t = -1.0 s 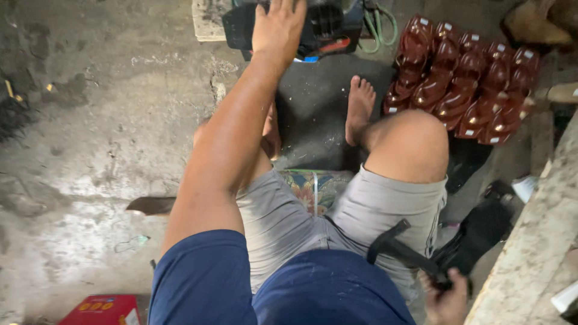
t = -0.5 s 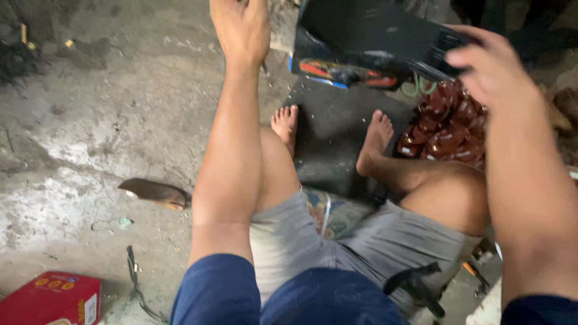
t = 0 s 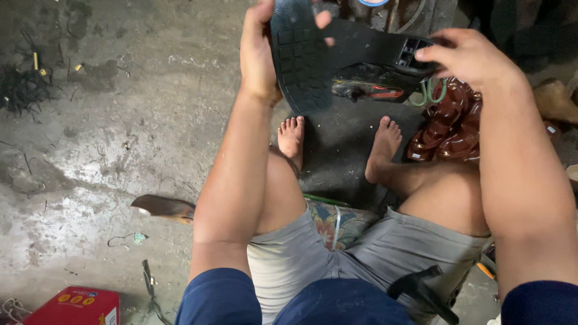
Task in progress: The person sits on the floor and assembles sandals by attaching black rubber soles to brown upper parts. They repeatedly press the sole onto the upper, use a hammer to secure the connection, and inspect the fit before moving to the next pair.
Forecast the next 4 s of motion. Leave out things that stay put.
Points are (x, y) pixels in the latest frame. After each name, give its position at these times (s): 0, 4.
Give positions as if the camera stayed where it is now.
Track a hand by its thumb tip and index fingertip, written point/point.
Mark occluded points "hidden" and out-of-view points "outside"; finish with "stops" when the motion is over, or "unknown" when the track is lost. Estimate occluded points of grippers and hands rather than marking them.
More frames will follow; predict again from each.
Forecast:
black rubber sole: (348, 50) (453, 271)
left hand: outside (490, 125)/(512, 141)
right hand: (423, 56)/(422, 46) (561, 223)/outside

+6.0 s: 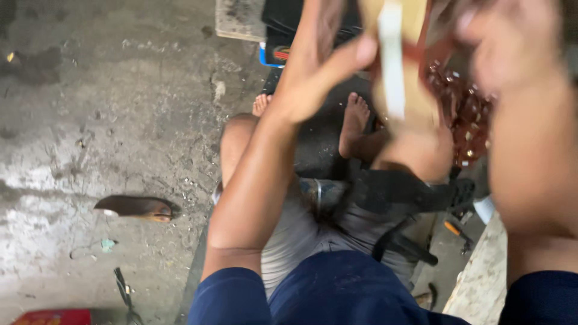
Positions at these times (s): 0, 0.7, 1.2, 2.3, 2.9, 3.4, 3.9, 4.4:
black rubber sole: (406, 192) (406, 192) (406, 192) (477, 235) (361, 242) (361, 236) (355, 241) (352, 241)
brown sandal upper: (402, 59) (343, 227) (376, 244) (347, 210) (334, 223) (334, 221) (338, 211) (339, 216)
left hand: (368, 50)/outside (331, 201)/(318, 175) (373, 227)/(365, 191) (330, 198)/(317, 165) (321, 231)/(338, 195) (327, 235)/(341, 195) (347, 244)/(344, 199) (352, 247)/(348, 204)

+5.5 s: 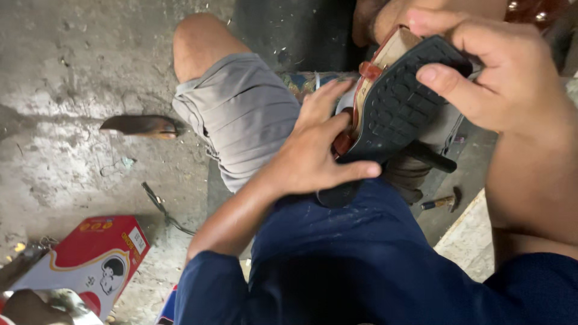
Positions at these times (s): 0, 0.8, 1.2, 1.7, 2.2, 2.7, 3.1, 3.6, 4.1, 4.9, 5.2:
black rubber sole: (393, 117) (373, 133) (373, 134) (373, 129) (381, 121) (384, 154) (387, 170) (388, 152) (395, 148) (415, 144) (413, 148)
brown sandal upper: (368, 90) (356, 91) (359, 87) (359, 84) (358, 104) (386, 135) (386, 148) (390, 129) (397, 125) (398, 132) (393, 135)
left hand: (371, 174)/(347, 127) (347, 123)/(358, 119) (349, 115)/(357, 109) (366, 137)/(363, 106) (363, 141)/(336, 98) (364, 155)/(376, 130) (382, 192)/(388, 151) (367, 160)/(367, 135) (369, 148)/(371, 127) (393, 168)/(393, 138) (387, 168)/(386, 151)
right hand: (422, 71)/(433, 49) (407, 79)/(438, 70) (408, 80)/(436, 67) (405, 73)/(435, 61) (426, 79)/(422, 69) (412, 147)/(415, 139) (415, 169)/(415, 157) (437, 140)/(445, 125) (426, 140)/(435, 113) (451, 120)/(446, 107) (446, 128)/(439, 115)

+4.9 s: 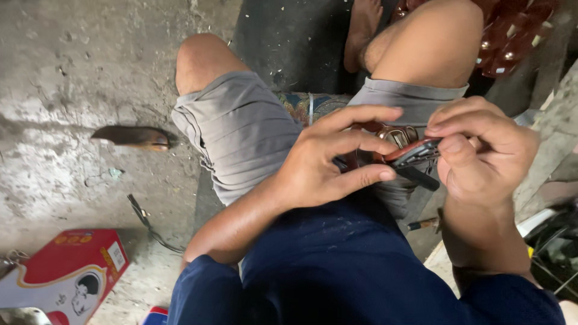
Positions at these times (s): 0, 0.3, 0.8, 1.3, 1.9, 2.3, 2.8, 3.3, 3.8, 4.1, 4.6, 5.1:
black rubber sole: (411, 158) (409, 161) (365, 137) (351, 138) (381, 115) (413, 118) (419, 117) (413, 114) (405, 114) (458, 148) (490, 167) (437, 177)
brown sandal upper: (396, 146) (390, 149) (354, 110) (353, 114) (378, 140) (307, 115) (411, 129) (410, 127) (398, 124) (426, 162) (443, 240) (417, 216)
left hand: (390, 179)/(391, 152) (384, 179)/(384, 163) (354, 150)/(350, 90) (332, 133)/(319, 109) (321, 85)/(306, 60) (412, 134)/(418, 113) (410, 132)/(412, 120) (402, 126)/(401, 115) (396, 125)/(394, 114) (430, 154)/(433, 139) (435, 238)/(440, 196) (374, 224)/(363, 188)
right hand: (444, 138)/(438, 127) (439, 145)/(432, 134) (390, 136)/(386, 107) (362, 135)/(370, 124) (414, 143)/(439, 117) (414, 139)/(437, 109) (424, 139)/(438, 115) (439, 139)/(444, 115) (452, 138)/(446, 113) (512, 172)/(509, 145) (446, 247)/(470, 205) (406, 235)/(408, 196)

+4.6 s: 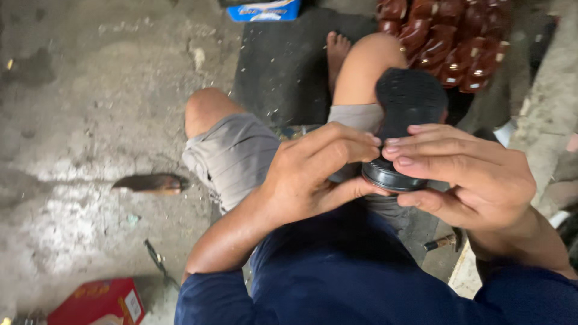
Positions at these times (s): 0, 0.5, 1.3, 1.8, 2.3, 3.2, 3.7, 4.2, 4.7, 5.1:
black rubber sole: (406, 122) (372, 140) (349, 131) (326, 132) (340, 103) hidden hidden (345, 150) (343, 144) (348, 146)
brown sandal upper: (388, 191) (369, 180) (344, 165) (343, 146) (337, 131) (319, 132) (326, 141) (327, 148) (330, 144) (335, 147)
black-handled hammer: (377, 171) (377, 171) (377, 171) (377, 171) (377, 171) (377, 171) (377, 171) (377, 171) (418, 175) (395, 183)
left hand: (384, 193)/(373, 152) (335, 193)/(317, 161) (326, 166)/(321, 151) (315, 154)/(306, 131) (330, 134)/(332, 100) (289, 113)/(302, 95) (298, 115)/(303, 96) (338, 172)/(293, 91) (341, 186)/(306, 98) (345, 194)/(312, 103)
right hand: (396, 199)/(401, 156) (362, 197)/(354, 161) (337, 163)/(342, 151) (360, 136)/(354, 118) (363, 114)/(365, 97) (342, 145)/(351, 139) (346, 149)/(354, 145) (363, 190)/(349, 161) (390, 184)/(387, 164) (369, 196)/(364, 186)

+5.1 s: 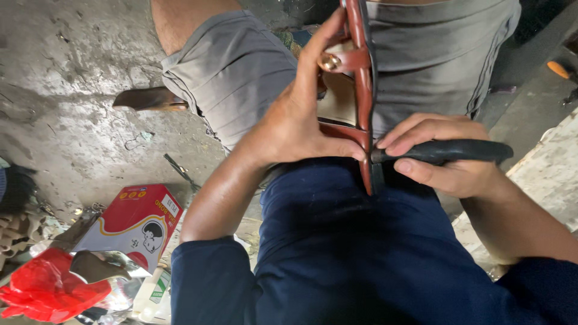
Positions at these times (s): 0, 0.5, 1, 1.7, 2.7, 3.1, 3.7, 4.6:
black rubber sole: (376, 99) (360, 96) (368, 112) (377, 133) (384, 126) (404, 135) (427, 152) (363, 148)
brown sandal upper: (357, 99) (346, 96) (346, 113) (347, 140) (356, 140) (362, 136) (372, 158) (346, 140)
black-handled hammer: (438, 152) (444, 148) (463, 163) (484, 210) (572, 225) hidden hidden (450, 172)
left hand: (364, 163)/(324, 23) (356, 154)/(314, 31) (360, 142)/outside (368, 151)/(337, 49) (371, 120)/(370, 45) (388, 144)/(387, 88) (414, 179)/(412, 121) (358, 178)/(375, 106)
right hand: (397, 166)/(393, 151) (389, 155)/(390, 139) (396, 150)/(400, 132) (415, 166)/(417, 146) (433, 140)/(442, 124) (445, 164)/(457, 147) (488, 186)/(493, 166) (396, 170)/(396, 155)

